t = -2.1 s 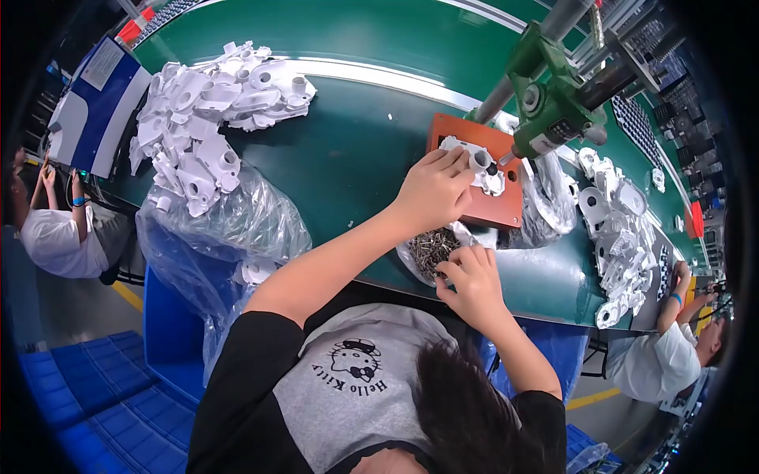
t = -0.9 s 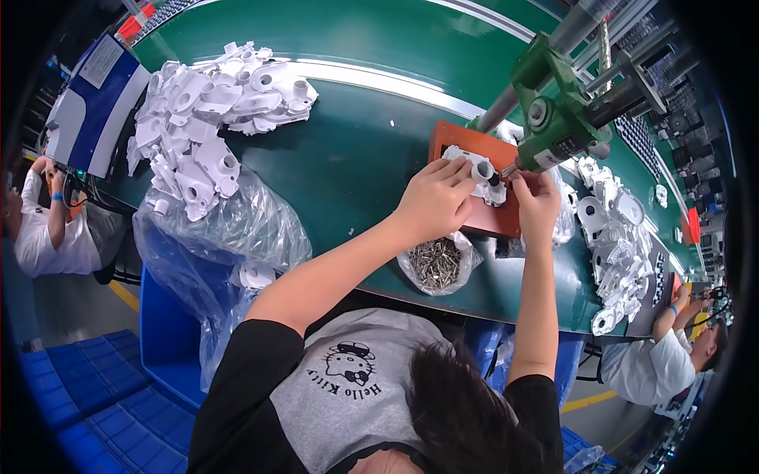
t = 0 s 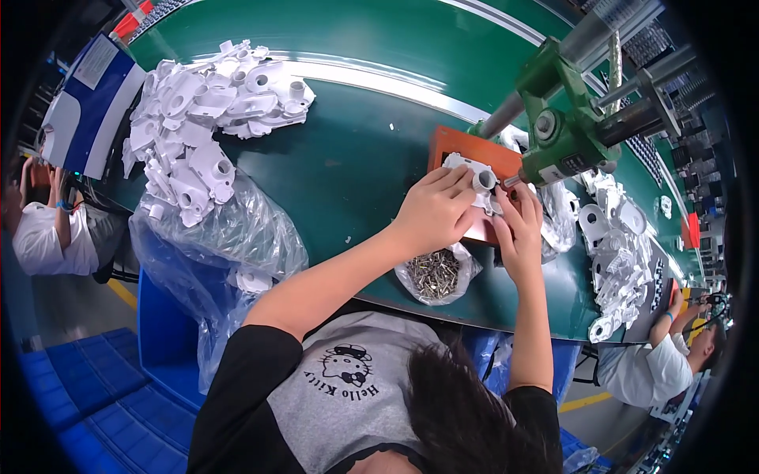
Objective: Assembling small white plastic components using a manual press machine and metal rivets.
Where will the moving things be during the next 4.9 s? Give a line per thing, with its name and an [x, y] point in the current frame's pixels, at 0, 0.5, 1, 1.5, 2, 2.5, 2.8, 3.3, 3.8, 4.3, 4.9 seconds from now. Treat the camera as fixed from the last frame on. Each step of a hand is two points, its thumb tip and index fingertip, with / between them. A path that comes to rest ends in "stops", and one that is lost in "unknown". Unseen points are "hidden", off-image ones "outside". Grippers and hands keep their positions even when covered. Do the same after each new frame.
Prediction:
white plastic housing assembly: [477, 182] [447, 178] [478, 187] [489, 193] [488, 186] [450, 179] [400, 76] [514, 100] stops
metal press lever with red grip: [615, 65] [574, 27] [612, 250] [620, 261] [623, 43] stops
white plastic cover with tube: hidden hidden hidden hidden hidden hidden hidden [193, 197] [202, 182] [430, 246] [441, 247]
white plastic base plate: hidden hidden hidden hidden hidden hidden hidden [569, 167] [595, 174] [459, 258] [461, 258]
left hand: [470, 205]/[466, 192] [443, 198]/[439, 189] [458, 203]/[457, 191] [463, 201]/[471, 176] [460, 166]/[465, 143] [446, 142]/[438, 131] [423, 88]/[406, 66] [187, 195]/[171, 182] [184, 167]/[191, 172] [420, 221]/[445, 224] [439, 222]/[445, 240]
right hand: [501, 215]/[499, 193] [635, 96]/[612, 47] [589, 359]/[596, 357] [602, 378]/[583, 374] [626, 88]/[606, 78] [560, 199]/[568, 181] [562, 191]/[563, 184] [562, 173]/[573, 178] [585, 168]/[614, 161] [437, 294]/[469, 231] [435, 291]/[459, 237]

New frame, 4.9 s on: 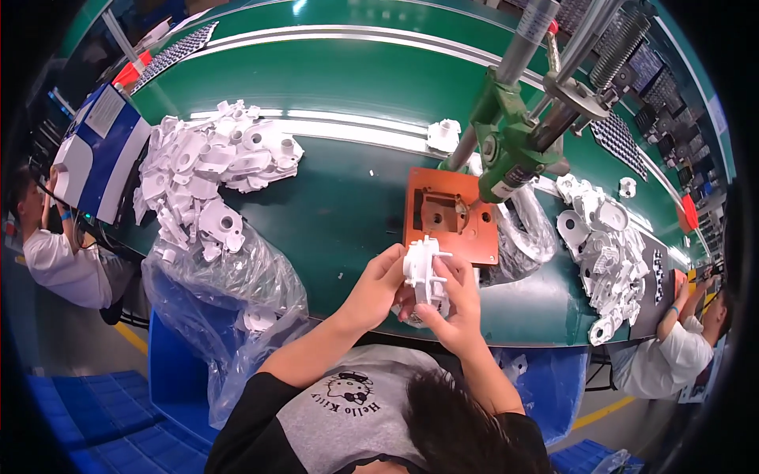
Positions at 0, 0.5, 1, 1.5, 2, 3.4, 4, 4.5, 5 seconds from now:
white plastic cover with tube: [415, 270] [432, 255] [398, 247] [367, 257] [455, 208] stops
white plastic base plate: [434, 277] [451, 267] [405, 256] [374, 264] [472, 215] [466, 227] stops
small black gear: hidden hidden hidden hidden [526, 210] [468, 215] stops
left hand: [410, 248]/[419, 264] [414, 254]/[428, 245] [388, 258]/[382, 228] [359, 268]/[348, 242] [447, 226]/[460, 215] [451, 251]/[448, 225] [446, 243]/[448, 223] stops
right hand: [415, 308]/[429, 259] [430, 297]/[449, 248] [540, 210]/[532, 196] [506, 123]/[501, 113] [534, 210]/[526, 206] [473, 213]/[473, 196] [468, 210]/[485, 191] [438, 301]/[436, 294] [436, 302]/[433, 297]

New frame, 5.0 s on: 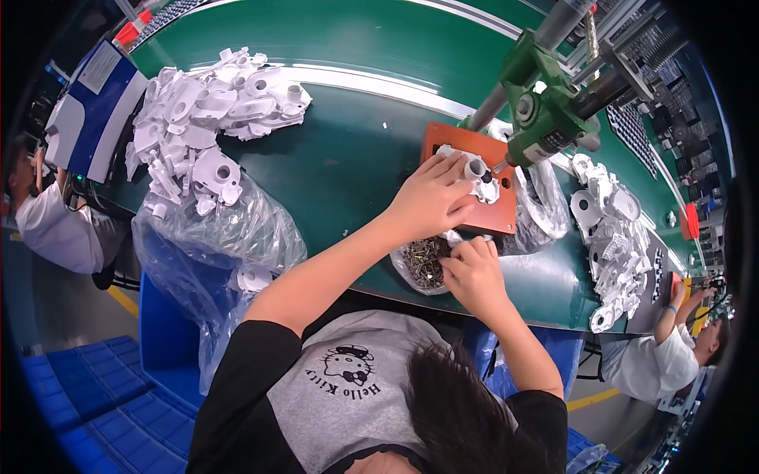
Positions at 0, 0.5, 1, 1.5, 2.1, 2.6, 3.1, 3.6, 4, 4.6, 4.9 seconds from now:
metal press lever with red grip: [592, 33] [592, 33] [592, 33] [592, 33] [592, 33] [592, 40] [664, 134] [661, 229] [615, 229] [600, 23] [600, 26]
white plastic cover with tube: [473, 172] [472, 172] [475, 171] [473, 167] [473, 167] [475, 168] [492, 172] [492, 175] [495, 173] [447, 99] [432, 42]
white plastic base plate: [486, 190] [486, 190] [487, 190] [485, 186] [486, 186] [488, 187] [506, 192] [503, 192] [505, 190] [448, 111] [432, 45]
small metal rivet: hidden [472, 239] [497, 175] [495, 178] [495, 175] hidden hidden hidden hidden hidden hidden
left hand: [467, 205]/[464, 187] [467, 204]/[463, 187] [468, 202]/[465, 188] [467, 204]/[462, 190] [468, 202]/[464, 187] [467, 206]/[470, 186] [471, 206]/[480, 174] [457, 181]/[463, 151] [459, 182]/[465, 154] [437, 93]/[427, 84] [430, 84]/[416, 62]
right hand: [448, 269]/[446, 263] [475, 242]/[477, 239] [501, 175]/[501, 170] [492, 177]/[498, 166] [493, 170]/[510, 171] [596, 16]/[576, 12] unknown

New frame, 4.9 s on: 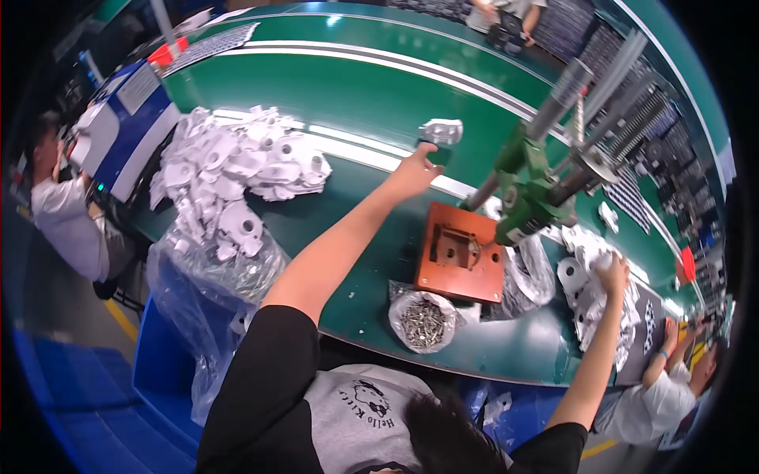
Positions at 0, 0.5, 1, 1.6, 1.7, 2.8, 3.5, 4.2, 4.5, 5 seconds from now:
white plastic cover with tube: [441, 132] [453, 120] [453, 120] [453, 120] [453, 120] hidden hidden hidden hidden hidden
white plastic base plate: [441, 134] [453, 122] [453, 122] [453, 122] [453, 122] hidden hidden hidden hidden hidden
white plastic cover with tube: hidden hidden [249, 145] [447, 282] [447, 282] [471, 249] stops
white plastic base plate: hidden hidden [616, 273] [462, 291] [462, 291] [486, 262] stops
small black gear: hidden hidden hidden hidden hidden hidden [517, 241] [483, 252] stops
left hand: [437, 165]/[427, 143] [251, 159]/[238, 133] [256, 145]/[249, 140] [429, 295]/[446, 267] [430, 295]/[446, 267] [449, 267]/[459, 255] [449, 263]/[452, 252] stops
right hand: [596, 268]/[614, 251] [609, 264]/[617, 257] [615, 283]/[632, 250] [449, 320]/[467, 252] [447, 322]/[463, 255] [520, 231]/[517, 225] [516, 242]/[519, 237] [489, 250]/[504, 231] [442, 325]/[443, 318] [433, 333]/[431, 325]

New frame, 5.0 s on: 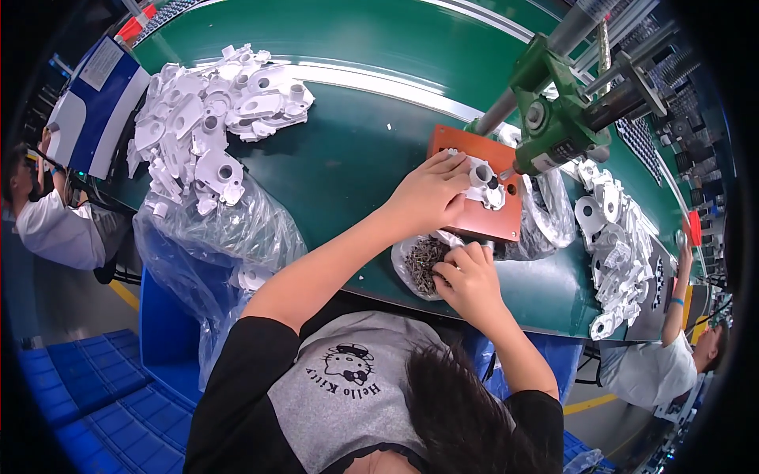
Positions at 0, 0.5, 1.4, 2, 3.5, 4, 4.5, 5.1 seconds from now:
metal press lever with red grip: [605, 50] [605, 50] [605, 50] [605, 50] [604, 48] [620, 232] [693, 162] [627, 36]
white plastic cover with tube: [479, 178] [479, 179] [481, 179] [477, 176] [485, 173] [500, 177] [520, 189] [476, 148]
white plastic base plate: [493, 197] [492, 199] [492, 201] [487, 196] [505, 186] [548, 203] [588, 234] [524, 164]
small metal rivet: hidden [444, 274] [506, 181] [500, 182] hidden hidden hidden hidden
left hand: [460, 193]/[464, 182] [461, 193]/[464, 182] [461, 193]/[464, 183] [461, 195]/[462, 183] [460, 193]/[465, 183] [453, 189]/[463, 171] [454, 176]/[458, 145] [435, 130]/[428, 121]
right hand: [442, 278]/[440, 269] [445, 273]/[444, 268] [515, 182]/[511, 174] [503, 182]/[505, 173] [613, 28]/outside [651, 308]/[660, 306] unknown

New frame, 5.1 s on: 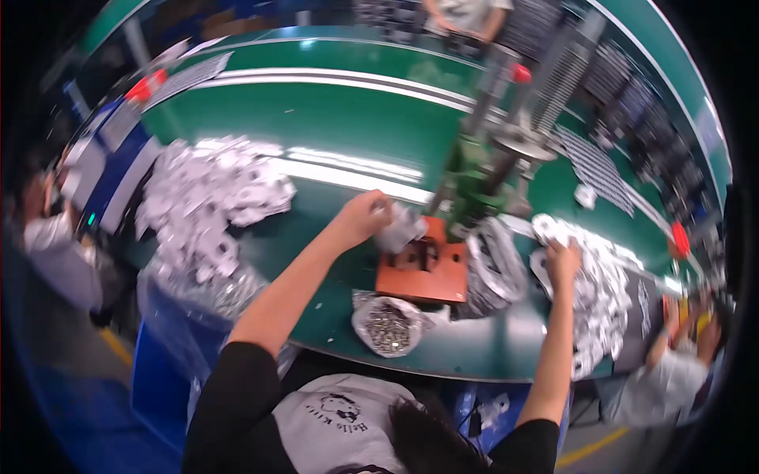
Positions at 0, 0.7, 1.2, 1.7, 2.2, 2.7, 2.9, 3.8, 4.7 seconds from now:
white plastic cover with tube: [400, 226] [408, 172] [408, 172] [408, 172] hidden hidden hidden hidden hidden
white plastic base plate: [403, 232] [389, 180] [389, 180] [389, 180] hidden hidden hidden hidden hidden
white plastic cover with tube: [217, 252] [219, 249] [301, 256] [387, 301] [408, 321] [422, 266] [425, 250] stops
white plastic base plate: hidden [577, 232] [513, 301] [407, 301] [421, 343] [436, 275] [439, 261] stops
left hand: [390, 214]/[386, 208] [237, 246]/[222, 236] [307, 275]/[300, 255] [386, 328]/[388, 307] [397, 353]/[414, 317] [402, 283]/[409, 272] [413, 265]/[420, 256] [427, 291]/[425, 263] [425, 292]/[421, 266]
right hand: [551, 248]/[552, 240] [571, 236]/[583, 226] [500, 307]/[523, 283] [403, 316]/[414, 274] [434, 299]/[403, 300] [494, 258]/[493, 251] [493, 245]/[493, 238] [449, 257]/[451, 249] [445, 262]/[445, 252]

